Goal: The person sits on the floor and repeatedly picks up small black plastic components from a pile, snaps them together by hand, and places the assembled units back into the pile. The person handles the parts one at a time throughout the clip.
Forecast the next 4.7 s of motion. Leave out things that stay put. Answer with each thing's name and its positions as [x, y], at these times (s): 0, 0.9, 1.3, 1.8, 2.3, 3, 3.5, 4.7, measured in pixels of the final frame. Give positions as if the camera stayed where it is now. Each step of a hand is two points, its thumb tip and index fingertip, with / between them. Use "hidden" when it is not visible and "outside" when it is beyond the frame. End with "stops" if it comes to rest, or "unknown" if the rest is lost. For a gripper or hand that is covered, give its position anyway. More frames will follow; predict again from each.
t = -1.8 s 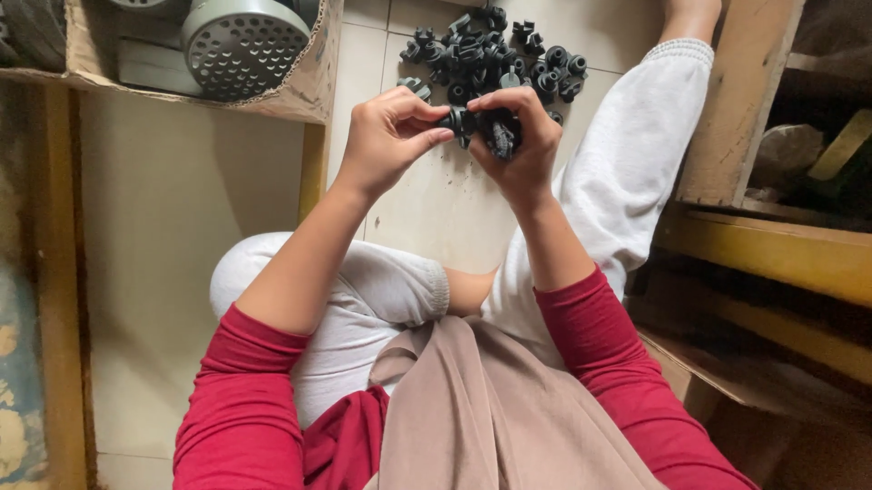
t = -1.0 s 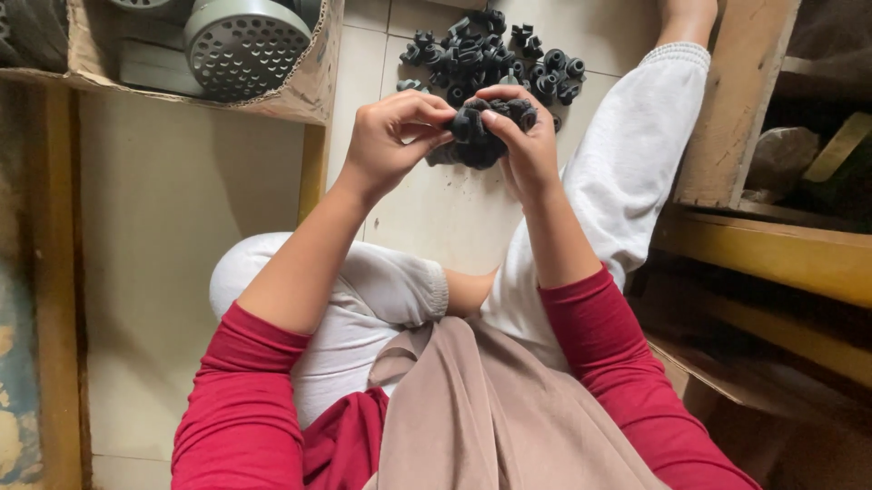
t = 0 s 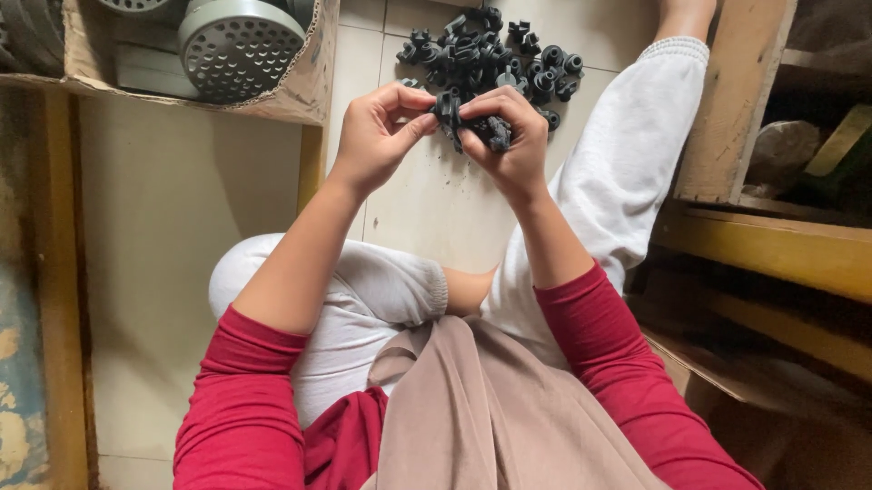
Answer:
dark gray wiping cloth: [490, 132] [503, 130] [485, 136] [478, 141] [499, 123] [473, 129] [538, 105] [510, 118]
small dark plastic fitting: [447, 110] [453, 129] [451, 132] [450, 132] [460, 127] [440, 110] [447, 39] hidden
left hand: [437, 119]/[437, 106] [438, 134]/[440, 123] [442, 136]/[446, 126] [440, 135]/[441, 123] [446, 133]/[452, 117] [436, 127]/[447, 79] [437, 23]/[438, 34] [419, 96]/[423, 69]
right hand: [461, 127]/[463, 116] [478, 124]/[476, 121] [468, 132]/[468, 122] [464, 139]/[464, 132] [471, 127]/[478, 105] [452, 126]/[464, 98] [558, 86]/[564, 80] [530, 89]/[515, 74]

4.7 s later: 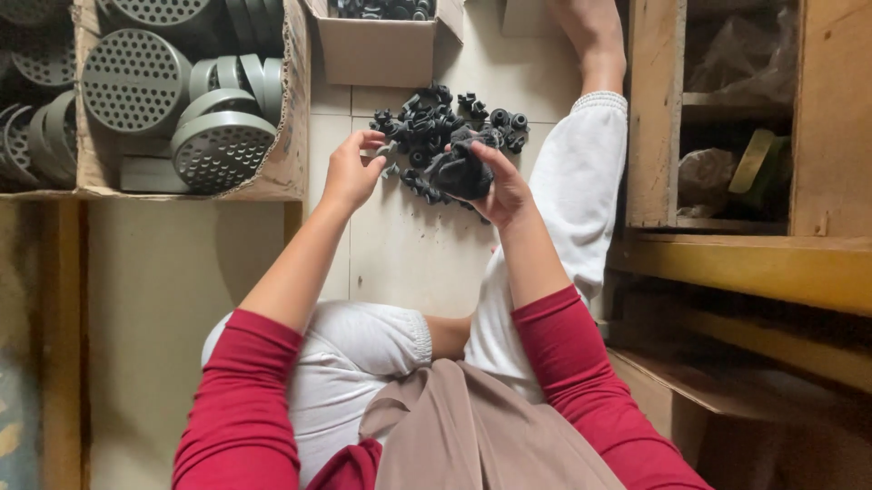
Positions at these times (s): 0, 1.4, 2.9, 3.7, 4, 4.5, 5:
dark gray wiping cloth: [461, 169] [443, 191] [432, 223] [450, 173] [433, 188] [442, 187] [457, 167]
small gray plastic fitting: [386, 148] [424, 186] [402, 170] [406, 193] [402, 171] [399, 168] [427, 189]
left hand: [382, 160]/[382, 136] [424, 205]/[418, 174] [399, 176]/[396, 151] [416, 206]/[414, 174] [410, 193]/[389, 152] [387, 172]/[391, 155] [421, 190]/[424, 171]
right hand: [472, 143]/[460, 132] [436, 170]/[440, 157] [426, 202]/[414, 195] [440, 152]/[442, 142] [417, 172]/[426, 158] [418, 181]/[433, 167] [441, 146]/[440, 145]

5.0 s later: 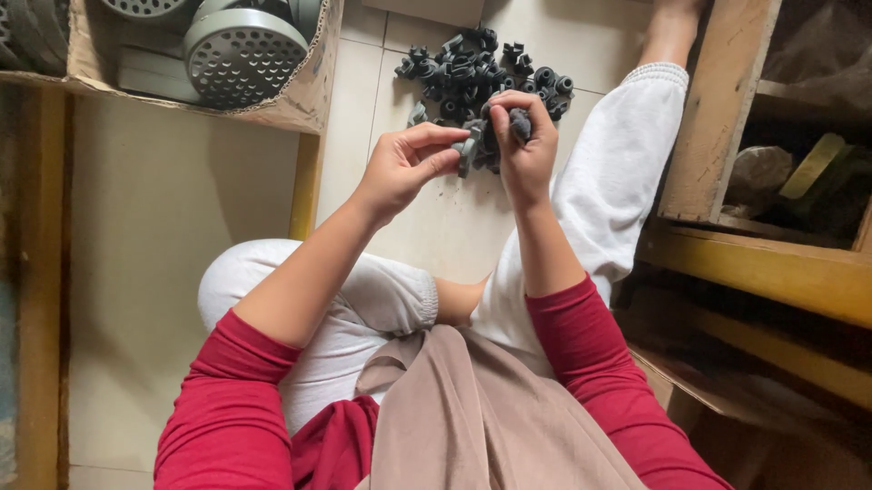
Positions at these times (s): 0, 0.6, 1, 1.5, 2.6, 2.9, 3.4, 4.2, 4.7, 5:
dark gray wiping cloth: [507, 132] [468, 169] [474, 152] [493, 136] [463, 152] [450, 174] [463, 163] [465, 159] [470, 157] [478, 159]
small gray plastic fitting: [466, 151] [441, 123] [438, 129] [452, 145] [430, 113] [423, 117] [446, 130] [439, 130] [439, 137] [450, 141]
left hand: [461, 152]/[466, 131] [429, 122]/[431, 102] [428, 125]/[439, 117] [441, 141]/[452, 130] [424, 116]/[422, 103] [416, 117]/[413, 110] [443, 149]/[449, 109] [427, 140]/[445, 103] [432, 157]/[445, 94] [443, 155]/[450, 103]
right hand: [494, 106]/[493, 104] [454, 149]/[452, 135] [448, 138]/[450, 130] [474, 117]/[475, 108] [458, 129]/[457, 121] [446, 146]/[450, 143] [466, 130]/[477, 124] [440, 147]/[445, 142] [446, 143]/[443, 140] [467, 130]/[466, 133]

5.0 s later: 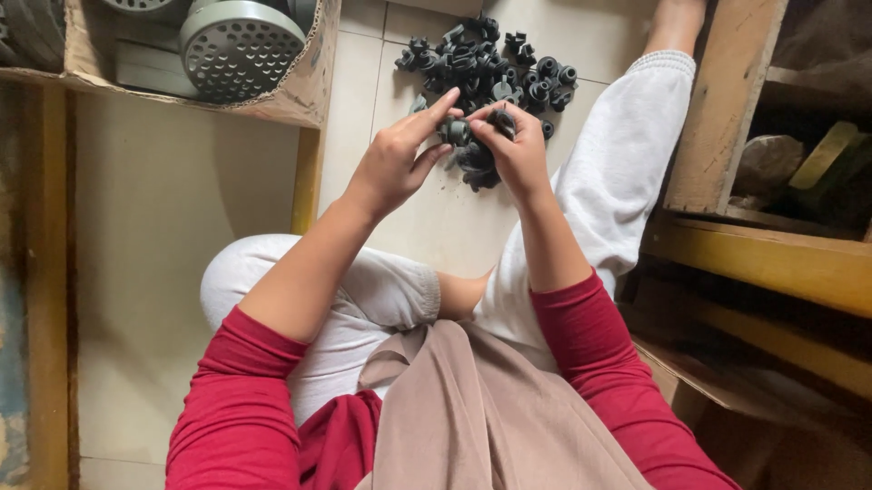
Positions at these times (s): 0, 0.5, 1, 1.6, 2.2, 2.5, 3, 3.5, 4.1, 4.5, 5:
dark gray wiping cloth: [484, 150] [488, 142] [473, 150] [490, 144] [494, 140] [522, 125] [529, 106] [479, 117] [515, 143] [498, 145] [479, 144]
small gray plastic fitting: [455, 132] [449, 127] [444, 132] [432, 114] [444, 134] [423, 99] hidden hidden hidden hidden hidden
small gray plastic fitting: [420, 103] [420, 103] [420, 103] [420, 103] [420, 103] [420, 103] [420, 103] [420, 103] [420, 103] [422, 118] [446, 129]
left hand: [448, 146]/[455, 92] [436, 141]/[451, 90] [426, 137]/[452, 101] [429, 126]/[429, 71] [441, 145]/[446, 94] [432, 93]/[430, 93] outside [469, 129]/[463, 96] [420, 135]/[423, 102] [413, 129]/[426, 114] [456, 138]/[449, 110]
right hand: [473, 121]/[471, 124] [458, 129]/[465, 133] [447, 146]/[459, 137] [485, 122]/[500, 118] [465, 133]/[482, 124] [534, 102]/[533, 95] [547, 87]/[547, 84] [486, 109]/[483, 83] [528, 117]/[524, 113] [509, 129]/[500, 106] [485, 139]/[486, 98]

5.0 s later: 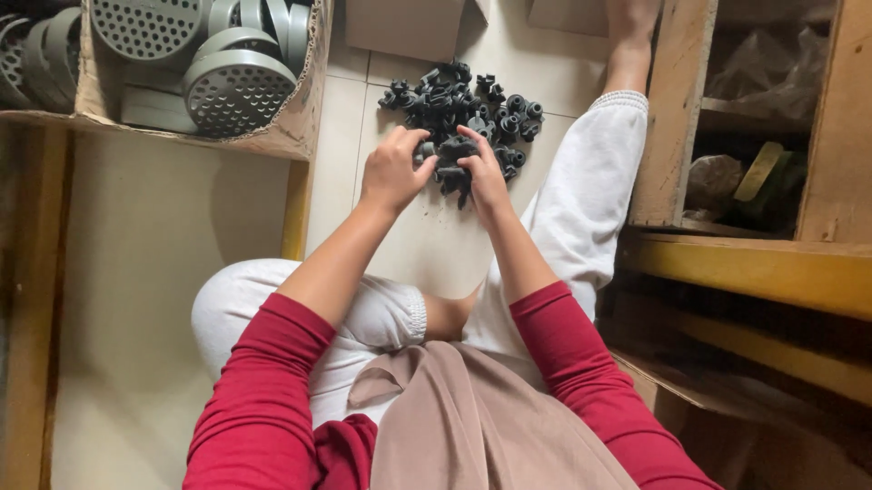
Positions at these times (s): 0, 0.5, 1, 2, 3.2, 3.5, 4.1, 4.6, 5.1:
dark gray wiping cloth: [456, 165] [461, 162] [466, 147] [472, 168] [488, 144] [488, 154] [469, 151] [474, 168] [475, 181]
small gray plastic fitting: [425, 151] [452, 137] [456, 133] [462, 145] [469, 134] [462, 129] [458, 140] [472, 143] [475, 152]
left hand: [435, 160]/[428, 135] [447, 153]/[451, 113] [458, 148]/[458, 125] [465, 161]/[463, 141] [474, 152]/[461, 109] [459, 145]/[465, 110] [454, 133]/[467, 126] [461, 143]/[472, 128] [467, 149]/[476, 136]
right hand: [461, 160]/[460, 124] [473, 130]/[464, 105] [462, 140]/[463, 109] [477, 137]/[474, 129] [498, 122]/[495, 110] [508, 117]/[495, 112] [459, 145]/[454, 121] [491, 126]/[485, 120] [496, 124]/[478, 128]

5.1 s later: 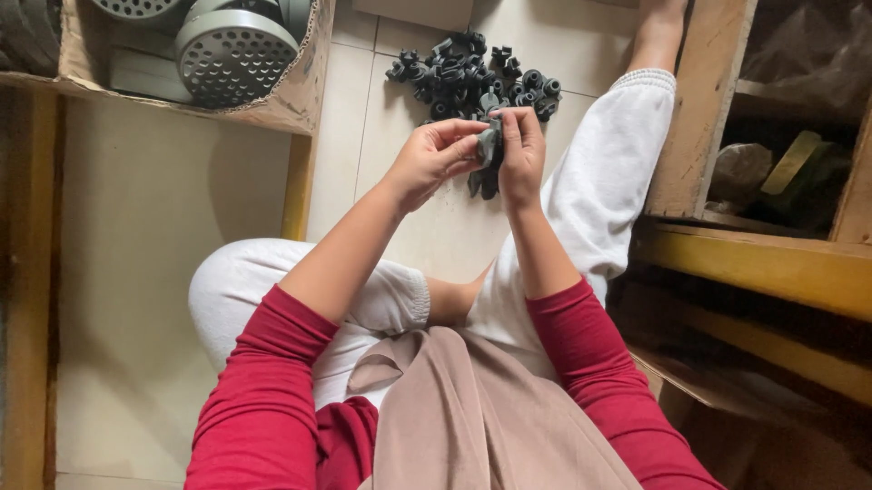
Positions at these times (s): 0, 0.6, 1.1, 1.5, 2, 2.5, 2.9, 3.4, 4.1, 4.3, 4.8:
dark gray wiping cloth: [486, 173] [510, 161] [504, 138] [484, 146] [454, 171] [461, 157] [463, 171] [494, 142] [488, 149] [483, 156] [490, 142]
small gray plastic fitting: [488, 143] [431, 33] hidden hidden hidden hidden hidden hidden hidden hidden hidden
small black plastic fitting: [396, 71] [396, 71] [396, 71] [409, 85] [439, 148] [446, 163] [458, 141] [458, 144] [457, 137] [467, 145] [471, 165]
left hand: [480, 138]/[490, 124] [424, 27]/[420, 30] [395, 67]/[395, 36] [420, 99]/[407, 71] [458, 157]/[451, 136] [448, 135]/[446, 155] [467, 154]/[454, 135] [458, 161]/[458, 118] [461, 152]/[461, 115] [469, 162]/[470, 124] [483, 186]/[476, 156]
right hand: [512, 113]/[493, 116] [533, 112]/[513, 127] [510, 114]/[499, 104] [493, 117]/[488, 107] [485, 134]/[465, 105] [456, 149]/[458, 133] [483, 126]/[481, 120] [496, 122]/[491, 93] [476, 142]/[482, 111] [496, 125]/[503, 105] [483, 133]/[489, 112]

